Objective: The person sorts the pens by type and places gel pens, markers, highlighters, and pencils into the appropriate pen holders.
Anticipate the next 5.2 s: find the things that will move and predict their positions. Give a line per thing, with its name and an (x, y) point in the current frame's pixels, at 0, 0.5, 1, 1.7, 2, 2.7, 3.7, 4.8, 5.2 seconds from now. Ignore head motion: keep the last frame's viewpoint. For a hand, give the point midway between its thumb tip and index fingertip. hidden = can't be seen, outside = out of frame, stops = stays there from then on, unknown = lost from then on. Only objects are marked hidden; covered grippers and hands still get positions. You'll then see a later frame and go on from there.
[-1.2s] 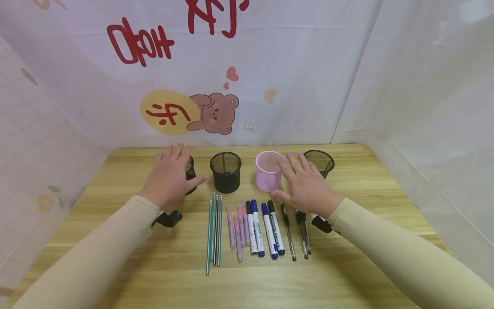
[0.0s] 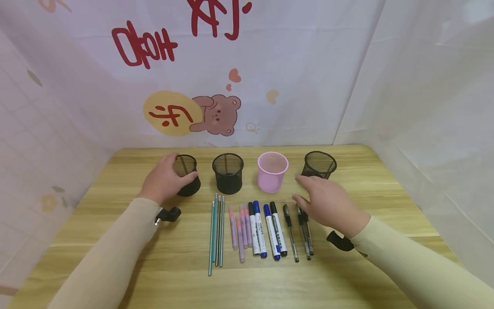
black gel pen: (309, 232) (309, 232) (309, 229) (316, 229) (317, 227) (314, 213) (289, 189) (235, 157) (225, 154)
right hand: (297, 188) (308, 203) (306, 209) (305, 210) (304, 208) (304, 194) (286, 170) (248, 140) (239, 140)

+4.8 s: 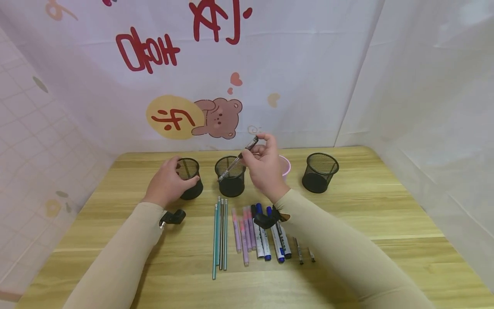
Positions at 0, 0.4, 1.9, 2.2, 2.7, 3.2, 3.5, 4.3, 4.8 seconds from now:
black gel pen: (238, 159) (227, 156) (203, 165) (201, 167) (197, 170) (192, 171) stops
right hand: (250, 142) (241, 142) (215, 153) (213, 155) (209, 159) (208, 161) (213, 162) (265, 167) (298, 186)

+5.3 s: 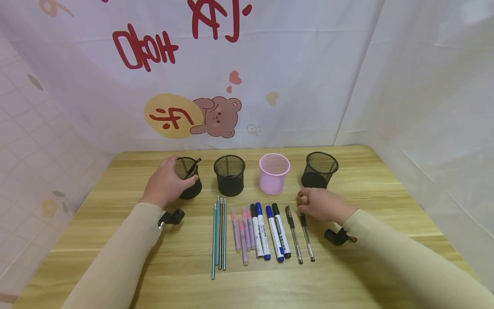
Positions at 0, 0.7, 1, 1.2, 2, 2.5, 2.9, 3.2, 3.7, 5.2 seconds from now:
black gel pen: (306, 233) (307, 234) (310, 233) (310, 233) (310, 221) (289, 209) (272, 193) (259, 186) (247, 178) (212, 156)
right hand: (299, 203) (298, 208) (300, 208) (300, 209) (300, 197) (288, 183) (281, 171) (273, 164) (261, 158) (228, 143)

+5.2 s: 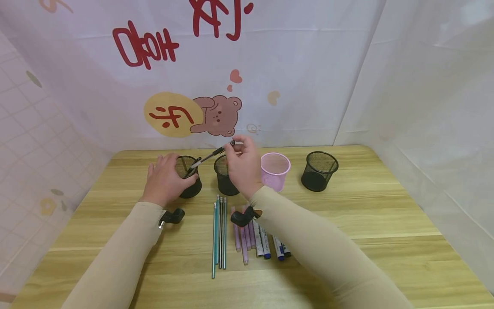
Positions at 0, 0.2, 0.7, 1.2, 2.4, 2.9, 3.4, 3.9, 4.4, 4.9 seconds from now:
black gel pen: (212, 155) (209, 157) (202, 162) (198, 166) (191, 166) stops
right hand: (228, 142) (224, 143) (216, 149) (212, 153) (218, 158) (248, 165) (268, 183) (284, 199) (286, 211) (287, 213)

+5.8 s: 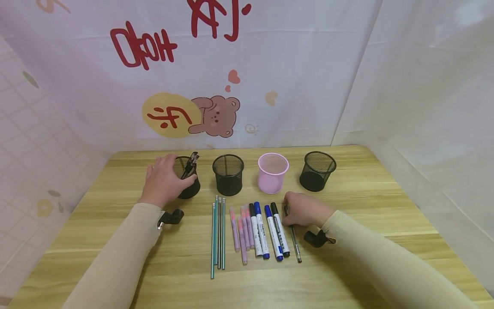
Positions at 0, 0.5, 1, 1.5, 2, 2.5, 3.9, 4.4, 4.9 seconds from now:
black gel pen: (293, 234) (293, 234) (293, 234) (294, 233) (291, 229) (286, 224) (272, 211) (265, 202) (261, 197)
right hand: (287, 215) (287, 216) (288, 216) (288, 213) (285, 209) (281, 204) (270, 191) (268, 182) (266, 177)

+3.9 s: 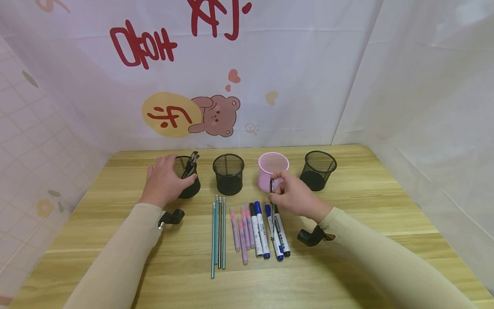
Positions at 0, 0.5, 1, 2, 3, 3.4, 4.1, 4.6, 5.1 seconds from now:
black gel pen: (272, 210) (266, 202) (262, 197) (250, 172) (233, 152) (217, 150) (202, 156) (202, 160) (197, 164)
right hand: (271, 190) (269, 182) (267, 177) (260, 154) (247, 138) (229, 136) (212, 141) (213, 145) (209, 150)

